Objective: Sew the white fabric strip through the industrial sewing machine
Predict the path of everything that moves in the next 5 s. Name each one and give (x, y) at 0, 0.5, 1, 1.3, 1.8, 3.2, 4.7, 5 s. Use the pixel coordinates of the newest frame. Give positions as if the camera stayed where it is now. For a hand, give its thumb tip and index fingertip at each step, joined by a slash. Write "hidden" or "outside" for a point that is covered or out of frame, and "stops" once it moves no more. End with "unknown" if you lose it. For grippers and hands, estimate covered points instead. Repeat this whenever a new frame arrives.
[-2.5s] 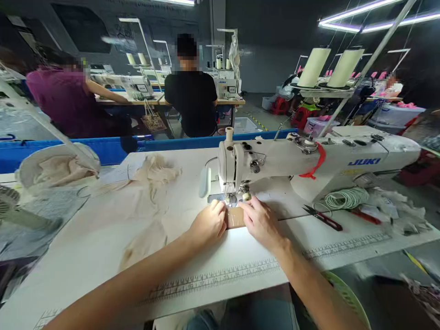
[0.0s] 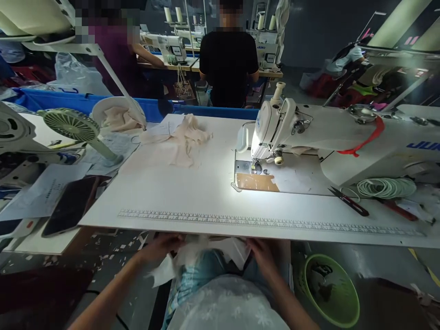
small white fabric piece: hidden hidden hidden (289, 173) (288, 174) (249, 182) (246, 183) (241, 181)
sheer beige fabric panel: hidden hidden hidden hidden hidden hidden (210, 199) (202, 205)
right hand: (243, 235)/(241, 239) (270, 242)/(261, 246) (289, 175)/(291, 175) (291, 176)/(294, 175) (291, 179)/(292, 178) (252, 197)/(244, 191) (249, 188)/(248, 182) (249, 187)/(249, 182)

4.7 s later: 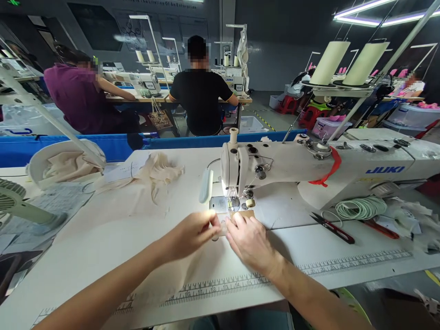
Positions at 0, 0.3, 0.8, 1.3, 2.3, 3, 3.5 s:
small white fabric piece: (223, 225) (218, 223) (224, 225) (225, 223) (225, 223) (229, 216) (232, 213)
sheer beige fabric panel: (175, 266) (168, 272) (169, 259) (172, 260) (174, 259) (173, 266) (176, 263)
left hand: (219, 228)/(214, 236) (193, 244)/(190, 251) (226, 218)/(220, 222) (222, 216)/(218, 221) (222, 213)/(220, 217) (218, 230)/(228, 219) (223, 220)/(231, 214)
right hand: (227, 231)/(226, 223) (228, 231)/(227, 223) (228, 232)/(231, 233) (230, 230)/(229, 226) (234, 230)/(229, 225) (242, 217)/(235, 214) (245, 215)/(239, 214)

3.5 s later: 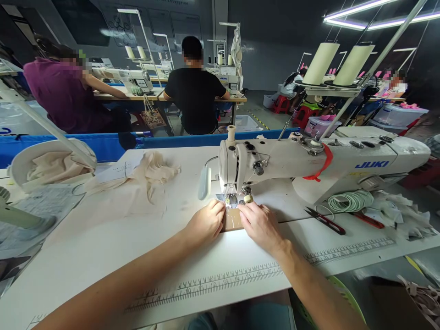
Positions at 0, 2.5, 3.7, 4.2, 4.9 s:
small white fabric piece: (230, 210) (228, 235) hidden (214, 224) (225, 220)
sheer beige fabric panel: (175, 261) (167, 252) (132, 258) (166, 262) (171, 246)
left hand: (221, 217)/(229, 212) (175, 223)/(172, 227) (125, 213)/(126, 212) (205, 214)/(200, 221) (219, 214)/(215, 217)
right hand: (243, 212)/(237, 211) (222, 223)/(219, 225) unknown

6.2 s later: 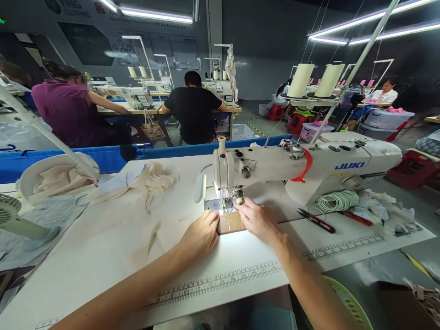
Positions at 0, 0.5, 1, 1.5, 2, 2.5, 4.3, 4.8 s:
small white fabric piece: (226, 215) (228, 212) (229, 209) (229, 208) (203, 236) (219, 230) (232, 328) outside
sheer beige fabric panel: (162, 240) (163, 237) (164, 235) (163, 236) (158, 260) (174, 258) outside hidden
left hand: (212, 229)/(221, 221) (216, 223)/(224, 218) (216, 222)/(224, 218) (216, 220)/(225, 216) (187, 210)/(185, 210) (199, 215)/(195, 221) outside unknown
right hand: (241, 211)/(236, 213) (242, 211)/(236, 213) (236, 201)/(237, 208) (236, 201)/(240, 208) (208, 249)/(202, 235) (232, 243)/(233, 248) (239, 307)/(240, 315) (257, 308)/(253, 314)

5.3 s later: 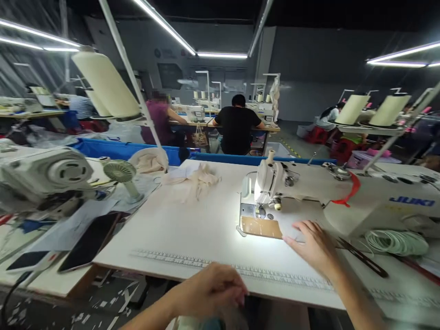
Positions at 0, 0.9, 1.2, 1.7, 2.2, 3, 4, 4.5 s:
small white fabric piece: hidden (248, 217) (248, 220) (248, 219) (245, 220) (244, 231) (249, 218) (248, 217)
left hand: (248, 297)/(251, 307) (247, 216)/(240, 219) (246, 216)/(239, 220) (240, 213)/(236, 218) (238, 215)/(235, 220) (249, 225)/(249, 215) (240, 211)/(238, 212) (214, 207)/(217, 209)
right hand: (289, 231)/(291, 229) (253, 223)/(252, 218) (259, 223)/(257, 222) (261, 222)/(255, 220) (254, 233)/(248, 237) (255, 226)/(252, 229) (266, 225)/(259, 229) (264, 226)/(260, 235)

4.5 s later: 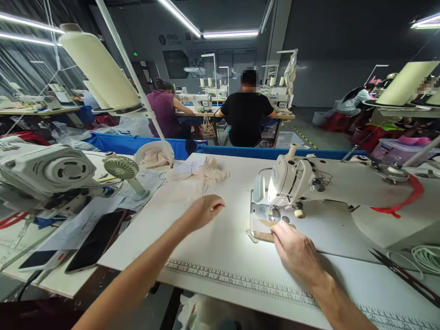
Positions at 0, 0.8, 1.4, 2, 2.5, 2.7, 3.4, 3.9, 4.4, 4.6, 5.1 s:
small white fabric piece: (262, 221) (268, 223) (269, 230) (272, 230) (273, 229) (272, 226) (275, 223) (276, 220) (278, 220) (277, 220) (271, 214)
sheer beige fabric panel: hidden (191, 195) (229, 241) (228, 239) (228, 239) (230, 238) (230, 233) (234, 230) (233, 226) (233, 225) (226, 220)
left hand: (223, 208)/(226, 210) (205, 186)/(200, 188) (273, 225)/(264, 227) (266, 223)/(264, 225) (267, 222)/(263, 225) (267, 221)/(266, 224) (264, 229)/(270, 225) (267, 226)/(271, 226) (267, 227)/(270, 227) (267, 225)/(269, 226) (254, 214)/(255, 218)
right hand: (281, 233)/(276, 243) (281, 233)/(272, 232) (274, 237)/(273, 242) (282, 235)/(283, 246) (280, 236)/(274, 235) (278, 240)/(275, 240) (288, 228)/(282, 228) (287, 226)/(281, 227) (289, 213)/(289, 222) (287, 213)/(285, 223) (287, 221)/(283, 227)

